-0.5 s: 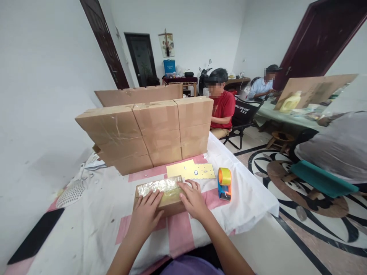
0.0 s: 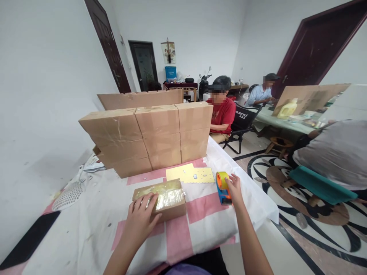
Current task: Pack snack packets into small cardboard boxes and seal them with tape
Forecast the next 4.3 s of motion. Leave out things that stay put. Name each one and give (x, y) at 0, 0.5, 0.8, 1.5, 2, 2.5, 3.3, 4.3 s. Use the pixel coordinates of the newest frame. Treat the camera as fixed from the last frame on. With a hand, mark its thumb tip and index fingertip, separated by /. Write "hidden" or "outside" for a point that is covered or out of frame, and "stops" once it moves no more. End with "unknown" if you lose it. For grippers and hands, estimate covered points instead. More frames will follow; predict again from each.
blue and orange tape dispenser with yellow roll: (223, 188) (224, 188) (222, 190) (203, 210) (211, 205) (213, 201) (216, 196) (216, 196)
left hand: (157, 211)/(158, 196) (156, 210)/(159, 195) (154, 210)/(156, 197) (202, 222)/(205, 226) (206, 234)/(207, 245) (176, 225)/(177, 236) (157, 224)/(160, 218) (136, 223)/(139, 212)
right hand: (227, 177)/(232, 174) (223, 180)/(221, 182) (223, 183)/(220, 183) (211, 204)/(202, 208) (227, 187)/(218, 190) unknown

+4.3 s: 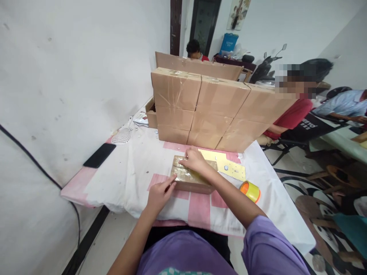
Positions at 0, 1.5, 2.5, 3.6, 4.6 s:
small white sticker: hidden hidden hidden (230, 160) (224, 180)
left hand: (174, 184)/(176, 176) (187, 169)/(191, 169) (241, 160)/(236, 160) (234, 161)/(231, 159) (187, 163)/(180, 158)
right hand: (180, 160)/(184, 157) (234, 165)/(232, 166) (242, 160)/(238, 160) (249, 191)/(246, 192) (222, 181)/(220, 178)

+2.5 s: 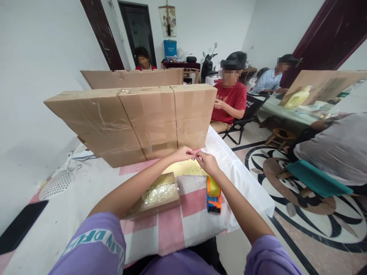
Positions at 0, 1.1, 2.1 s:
small white sticker: hidden (186, 162) (183, 187)
left hand: (196, 158)/(193, 160) (194, 159)/(192, 158) (139, 186)/(133, 182)
right hand: (197, 157)/(195, 158) (203, 189)/(200, 192) (183, 188)/(181, 185)

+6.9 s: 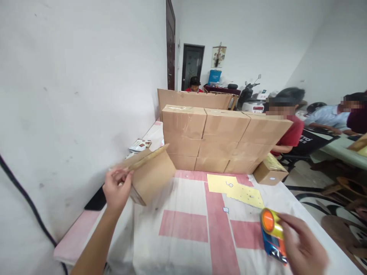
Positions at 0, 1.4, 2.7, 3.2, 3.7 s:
small cardboard box: (148, 174) (216, 229) (203, 217) (203, 217) (204, 223)
white Super Meal snack packet: (140, 145) (140, 145) (143, 143) (146, 140) (159, 159)
left hand: (131, 171)/(121, 167) (183, 242)/(191, 222) (142, 146)/(141, 148) (140, 138)/(138, 139) (142, 156)/(139, 159)
right hand: (270, 218)/(267, 214) (266, 234)/(260, 242) unknown

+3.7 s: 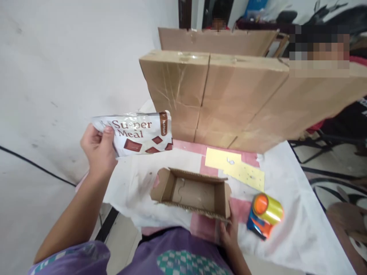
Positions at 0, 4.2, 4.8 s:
blue and orange tape dispenser with yellow roll: (265, 215) (249, 222) (250, 222)
left hand: (112, 128)/(113, 131) (183, 208)/(185, 191) (195, 210)/(195, 190)
right hand: (222, 224)/(227, 206) (272, 237)/(263, 221) (272, 238)/(263, 221)

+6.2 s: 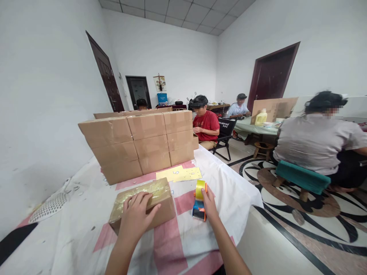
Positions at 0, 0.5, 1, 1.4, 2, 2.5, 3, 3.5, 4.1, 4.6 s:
blue and orange tape dispenser with yellow roll: (200, 200) (199, 203) (189, 206) (199, 199) outside (206, 188) (203, 186) stops
left hand: (156, 203)/(152, 197) (151, 206)/(150, 200) (183, 220)/(187, 230) (190, 229)/(193, 242) (155, 269)/(157, 267) (144, 258)/(148, 258) (161, 251)/(162, 245) (150, 248)/(151, 253) (156, 210)/(154, 195) (151, 217)/(151, 203)
right hand: (202, 187)/(199, 185) (204, 190)/(200, 201) (195, 198)/(194, 211) (211, 182)/(203, 189) (257, 245)/outside (203, 178)/(203, 180) (185, 224)/(185, 215) (177, 210)/(178, 216) (154, 184)/(157, 184) (182, 171)/(179, 171)

